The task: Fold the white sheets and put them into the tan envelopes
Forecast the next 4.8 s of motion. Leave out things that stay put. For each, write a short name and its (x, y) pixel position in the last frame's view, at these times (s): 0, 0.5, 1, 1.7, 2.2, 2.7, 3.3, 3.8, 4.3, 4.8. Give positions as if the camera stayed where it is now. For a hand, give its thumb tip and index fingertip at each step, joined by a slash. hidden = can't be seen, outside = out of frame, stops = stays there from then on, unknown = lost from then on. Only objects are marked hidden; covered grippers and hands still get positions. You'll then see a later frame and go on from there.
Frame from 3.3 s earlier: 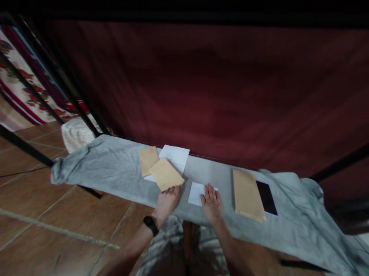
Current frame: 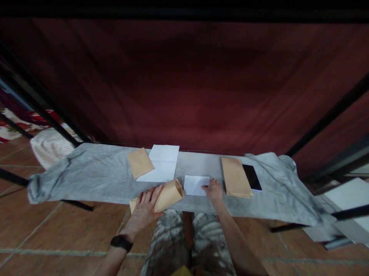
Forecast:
tan envelope: (158, 199) (160, 196) (162, 197) (174, 195) (179, 195) (181, 194) (186, 190) (190, 184) (196, 180) (194, 179)
left hand: (159, 210)/(161, 187) (161, 210)/(163, 185) (162, 211)/(165, 185) (175, 211)/(177, 184) (179, 212)/(182, 184) (181, 210)/(184, 183) (166, 202)/(159, 196) (185, 190)/(178, 186) (197, 192)/(193, 184) (191, 190)/(190, 179)
right hand: (203, 186)/(209, 183) (209, 181)/(210, 183) (207, 182)/(207, 183) (197, 188)/(196, 193) (198, 189)/(198, 187) unknown

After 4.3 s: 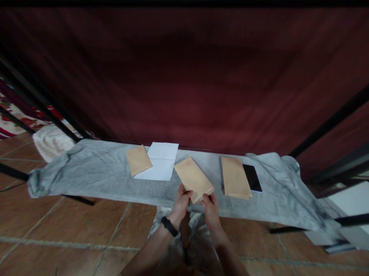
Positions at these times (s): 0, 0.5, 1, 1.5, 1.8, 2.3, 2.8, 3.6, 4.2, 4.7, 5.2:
tan envelope: (194, 179) (191, 179) (190, 180) (191, 179) (190, 181) (190, 181) (190, 178) (190, 179) (191, 176) (201, 170) (202, 177)
left hand: (194, 192)/(190, 184) (188, 189)/(188, 178) (198, 170)/(196, 162) (200, 185)/(201, 176) (199, 194)/(201, 184) (193, 203)/(196, 194) (189, 193)/(194, 187) (200, 173)/(201, 165) (185, 194)/(183, 182) (198, 187)/(197, 175) (192, 198)/(202, 187)
right hand: (205, 195)/(205, 190) (201, 199)/(196, 191) (200, 199)/(196, 190) (203, 200)/(197, 192) (202, 202)/(197, 197) (203, 200)/(199, 196) (192, 205)/(190, 194) (190, 202)/(190, 191) (191, 202)/(191, 190) (205, 186)/(198, 184) (201, 187)/(194, 192)

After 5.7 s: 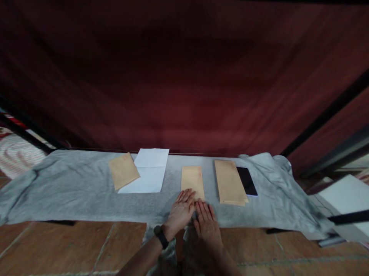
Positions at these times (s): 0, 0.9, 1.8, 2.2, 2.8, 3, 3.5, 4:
tan envelope: (193, 184) (192, 182) (193, 187) (203, 186) (232, 180) (231, 179) (231, 182) (231, 182)
left hand: (192, 205)/(195, 195) (200, 190)/(203, 180) unknown
right hand: (196, 218)/(196, 204) (198, 218)/(196, 204) (206, 219)/(199, 204) (210, 212)/(204, 194) (233, 202)/(225, 189) (233, 203)/(224, 190) (219, 202)/(215, 192) (202, 207)/(198, 197)

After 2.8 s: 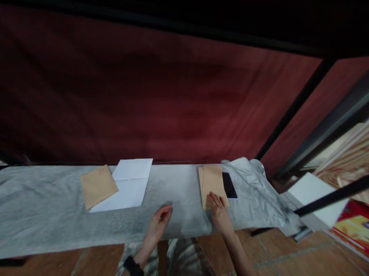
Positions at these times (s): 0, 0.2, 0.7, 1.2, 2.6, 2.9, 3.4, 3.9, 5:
white sheet of paper: (128, 184) (128, 184) (128, 183) (131, 187) (169, 192) (168, 192) (169, 192) (168, 191) (170, 195)
left hand: (172, 211)/(172, 208) (159, 209)/(162, 206) (142, 204)/(139, 196) (141, 208)/(149, 199) (167, 208)/(172, 193) (160, 204)/(158, 192) (154, 204)/(149, 193) (161, 207)/(157, 194) (163, 177)/(160, 170)
right hand: (216, 207)/(208, 196) (216, 208)/(208, 196) (203, 209)/(199, 199) (185, 217)/(182, 206) (164, 199)/(163, 192) (171, 200)/(174, 189) (178, 200)/(184, 189) (172, 205)/(175, 193) (170, 173)/(172, 167)

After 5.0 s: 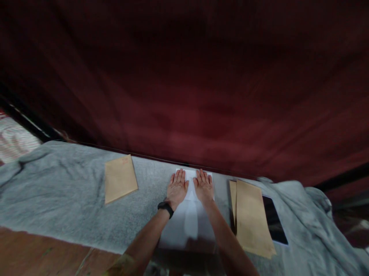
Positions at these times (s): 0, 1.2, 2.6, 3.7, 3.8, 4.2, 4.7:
white sheet of paper: (191, 205) (192, 209) (186, 227) (187, 212) (187, 215) (186, 213) (187, 211)
left hand: (186, 182)/(184, 173) (179, 234)/(176, 215) (147, 249)/(158, 242) (160, 228)/(158, 228) (160, 228)/(159, 222) (184, 229)/(187, 212) (184, 215)/(186, 201)
right hand: (195, 180)/(197, 172) (212, 244)/(217, 226) (223, 261)/(216, 250) (214, 230)/(214, 227) (214, 230)/(214, 225) (191, 225)/(189, 213) (188, 210)/(189, 198)

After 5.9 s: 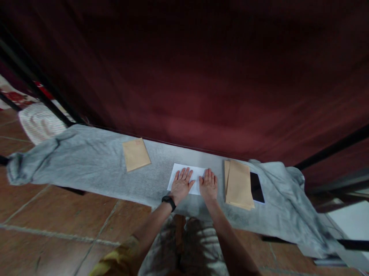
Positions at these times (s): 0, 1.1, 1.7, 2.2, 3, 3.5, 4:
left hand: (193, 182)/(193, 172) (186, 179)/(184, 170) (180, 185)/(175, 175) (173, 186)/(170, 175) (192, 181)/(194, 173) (190, 174)/(190, 166) (179, 184)/(175, 174)
right hand: (202, 178)/(207, 171) (195, 179)/(198, 170) (200, 192)/(204, 182) (202, 197)/(207, 186) (190, 197)/(192, 186) (190, 197)/(193, 186) (194, 201)/(201, 189)

